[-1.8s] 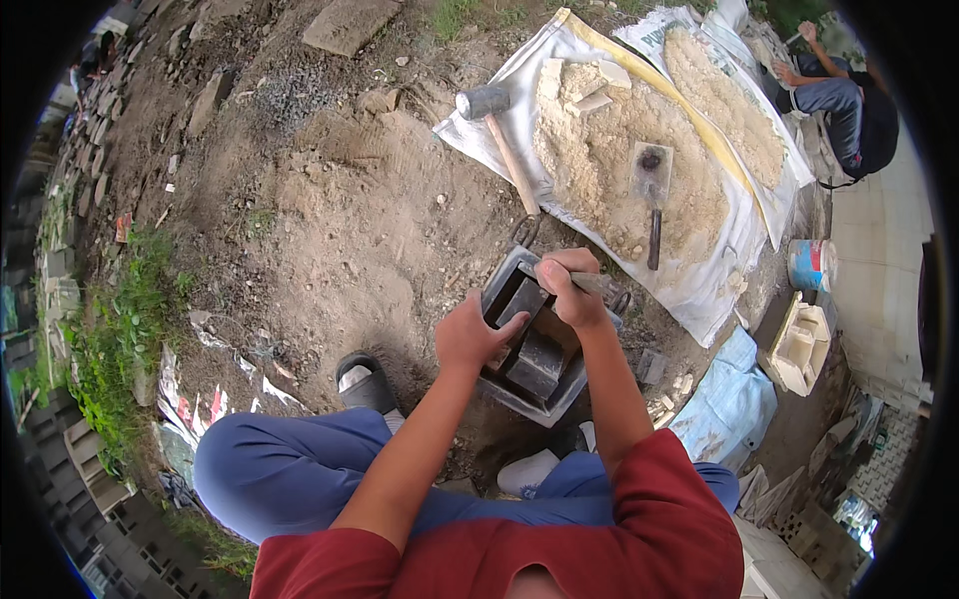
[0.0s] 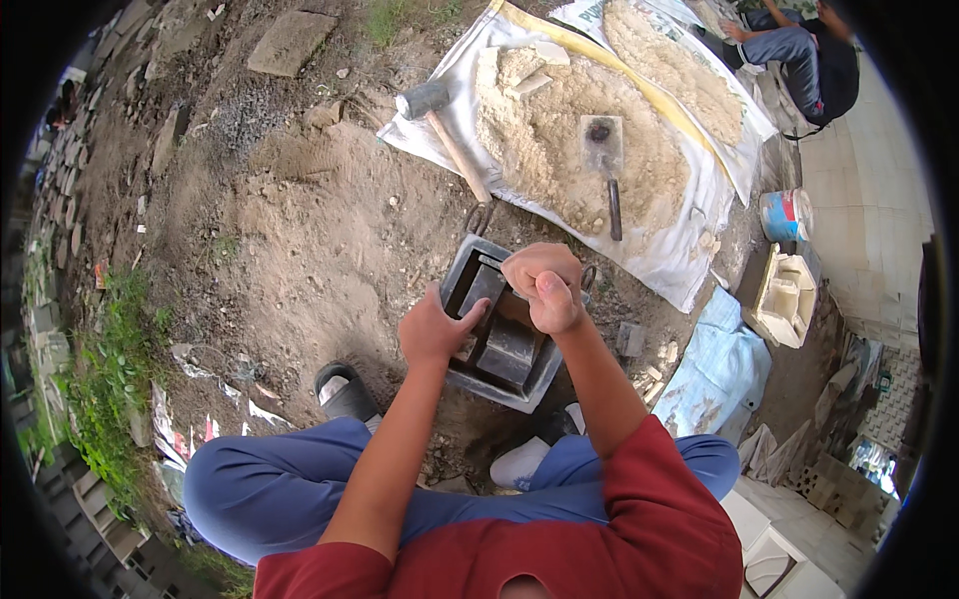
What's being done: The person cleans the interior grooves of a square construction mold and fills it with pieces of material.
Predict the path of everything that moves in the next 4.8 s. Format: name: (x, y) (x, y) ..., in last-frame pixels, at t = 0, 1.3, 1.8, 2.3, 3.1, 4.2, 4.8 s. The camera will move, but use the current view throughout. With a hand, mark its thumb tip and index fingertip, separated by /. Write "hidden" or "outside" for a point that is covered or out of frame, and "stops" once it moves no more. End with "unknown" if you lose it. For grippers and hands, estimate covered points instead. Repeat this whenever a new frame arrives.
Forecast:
flat metal tamping bar: (527, 280) (563, 293) (571, 295) (599, 300) (596, 296) (578, 299) (574, 294)
left hand: (484, 306)/(439, 296) (483, 301)/(440, 298) (483, 301)/(441, 297) (514, 356)/(516, 301) (512, 363)/(524, 308) (518, 362)/(524, 325) (513, 363)/(513, 332)
right hand: (541, 272)/(548, 287) (601, 290)/(589, 299) (601, 287)/(592, 300) (621, 301)/(610, 314) (632, 317)/(618, 331) (610, 315)/(601, 320) (616, 310)/(601, 319)

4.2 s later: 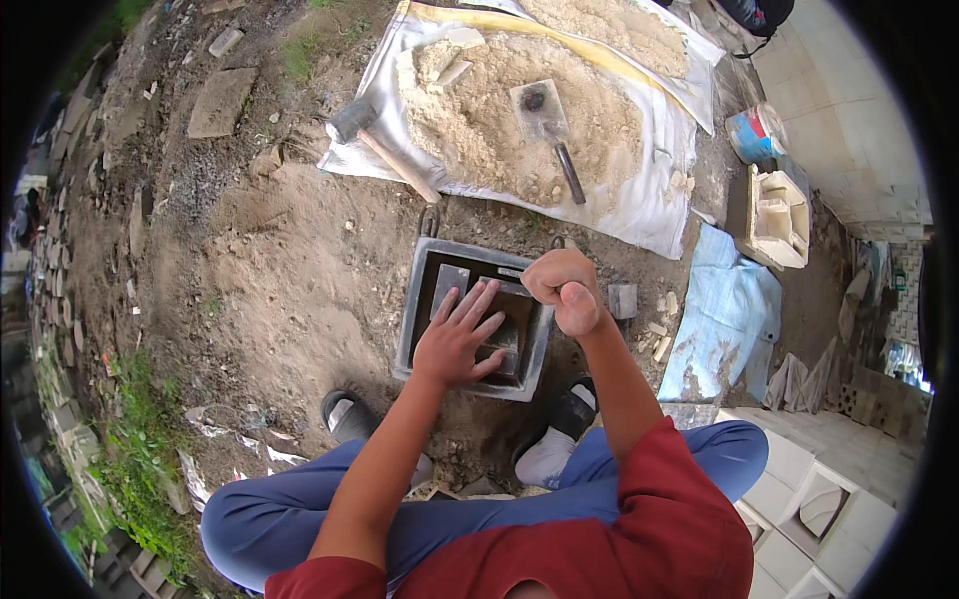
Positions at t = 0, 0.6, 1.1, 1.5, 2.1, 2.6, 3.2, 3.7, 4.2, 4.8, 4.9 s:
flat metal tamping bar: (527, 276) (517, 272) (519, 268) (517, 267) (507, 265) (495, 268) (492, 265) (473, 253) (466, 251) (454, 257) (480, 256)
left hand: (504, 352)/(501, 314) (499, 354)/(493, 323) (499, 354)/(490, 328) (499, 355)/(486, 331) (501, 353)/(485, 333) (501, 354)/(493, 325) (503, 353)/(493, 326) (504, 354)/(491, 330) (503, 355)/(485, 341) stops
right hand: (561, 283)/(564, 291) (560, 276)/(559, 289) (570, 273)/(563, 289) (566, 265)/(562, 284) (537, 260)/(533, 275) (529, 266)/(531, 281) (528, 255)/(528, 273) (507, 248)/(512, 264) (511, 237)/(515, 257) (490, 244)/(498, 255) (531, 231)/(520, 254)

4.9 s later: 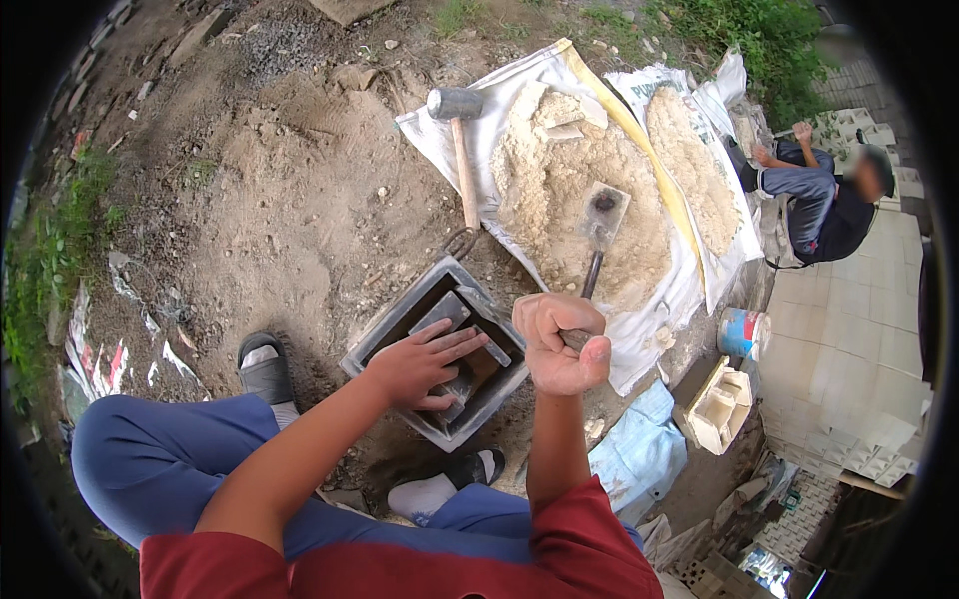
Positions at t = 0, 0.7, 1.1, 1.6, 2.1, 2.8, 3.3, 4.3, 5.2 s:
flat metal tamping bar: (536, 329) (533, 336) (547, 352) (571, 366) (576, 378) (551, 375) (583, 397) (564, 390) (556, 386)
right hand: (611, 348)/(559, 344) (529, 327)/(524, 349) (545, 342)/(536, 359) (565, 348)/(554, 372) (570, 354)/(561, 380) (541, 363)/(538, 379) (570, 376)/(561, 393) (552, 370)/(552, 389) (540, 363)/(542, 382)

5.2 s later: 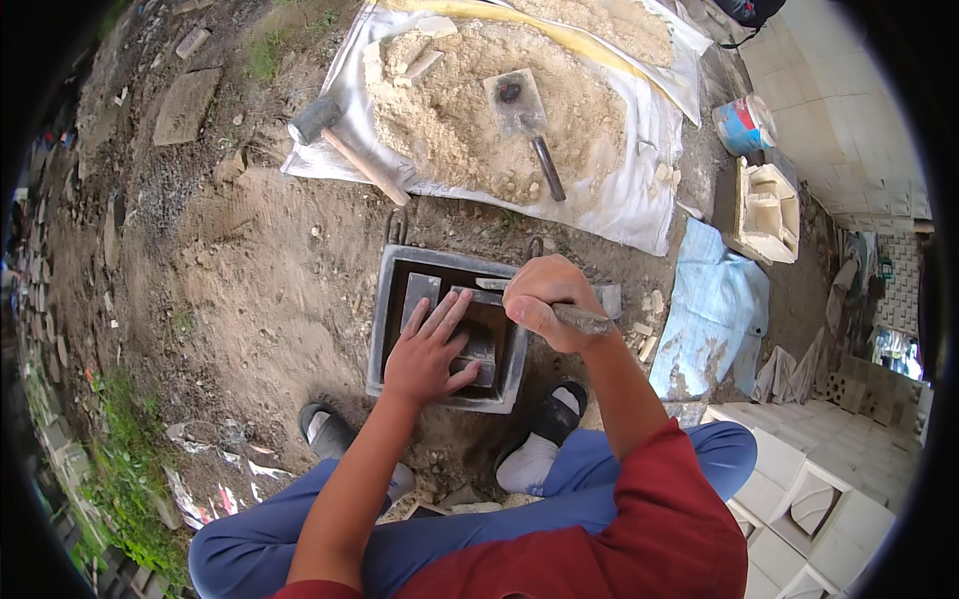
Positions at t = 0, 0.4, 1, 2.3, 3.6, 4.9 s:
flat metal tamping bar: (542, 304) (541, 301) (519, 286) (496, 278) (449, 277) (496, 310)
left hand: (481, 365)/(463, 344) (477, 363)/(459, 344) (482, 363)/(464, 344) (484, 361)/(465, 343) (485, 378)/(486, 329) (489, 363)/(486, 315)
right hand: (505, 293)/(529, 307) (500, 293)/(519, 306) (485, 271)/(510, 290) (466, 270)/(479, 285) (487, 262)/(500, 276) (507, 240)/(528, 267)

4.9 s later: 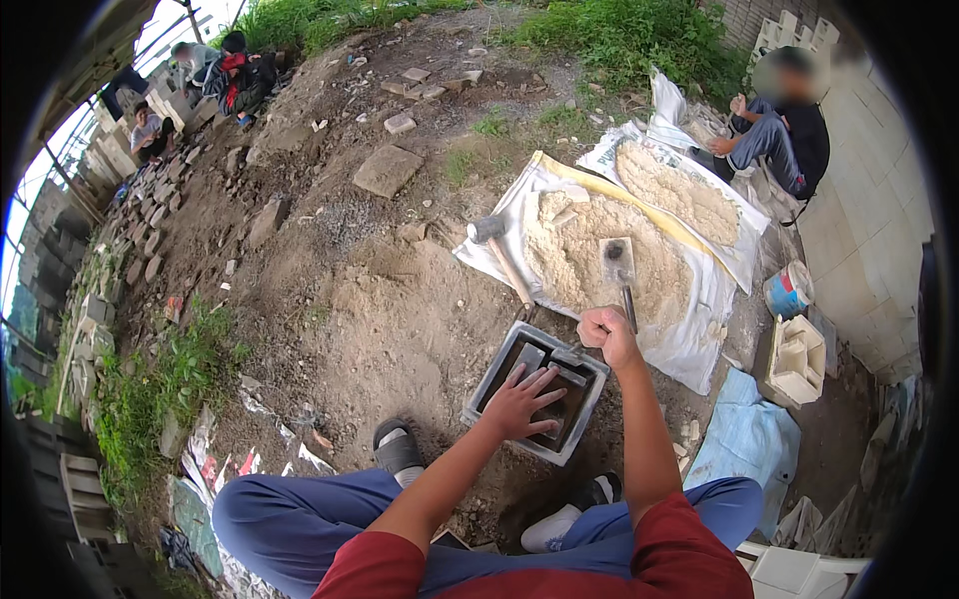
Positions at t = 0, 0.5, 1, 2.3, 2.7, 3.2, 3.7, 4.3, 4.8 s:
flat metal tamping bar: (587, 356) (605, 365) (613, 361) (603, 367) (636, 359) (628, 376) (621, 372) (628, 360) (621, 370)
left hand: (560, 427)/(568, 392) (566, 423)/(570, 374) (568, 419)/(573, 370) (567, 419)/(572, 371) (566, 417)/(571, 368) (556, 401)/(570, 367) stops
right hand: (605, 309)/(611, 337) (618, 325)/(622, 354) (627, 317)/(628, 350) (621, 330)/(621, 360) (685, 300)/(664, 344) (672, 320)/(654, 354) (647, 320)/(628, 344) (629, 326)/(629, 358) (625, 336)/(616, 366)

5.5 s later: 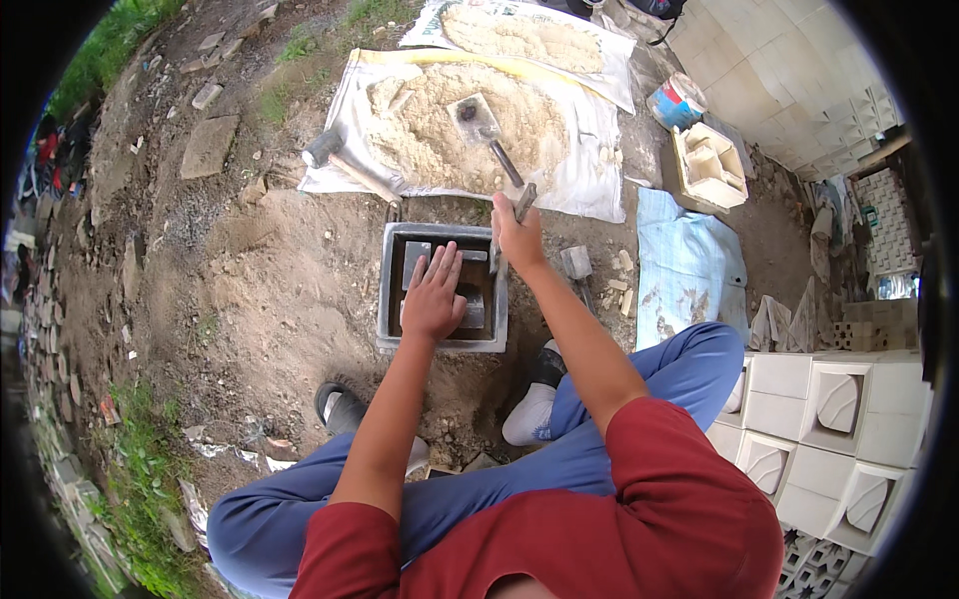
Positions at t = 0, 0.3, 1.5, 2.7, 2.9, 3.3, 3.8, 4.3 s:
flat metal tamping bar: (509, 228) (505, 240) (504, 232) (509, 275) (511, 274) (506, 296) stops
right hand: (499, 189)/(500, 224) (492, 200)/(493, 234) (491, 196)/(488, 228) (497, 238)/(498, 271) (497, 244)/(500, 283) (503, 262)/(503, 300) (486, 264)/(488, 295) (485, 268)/(488, 295)

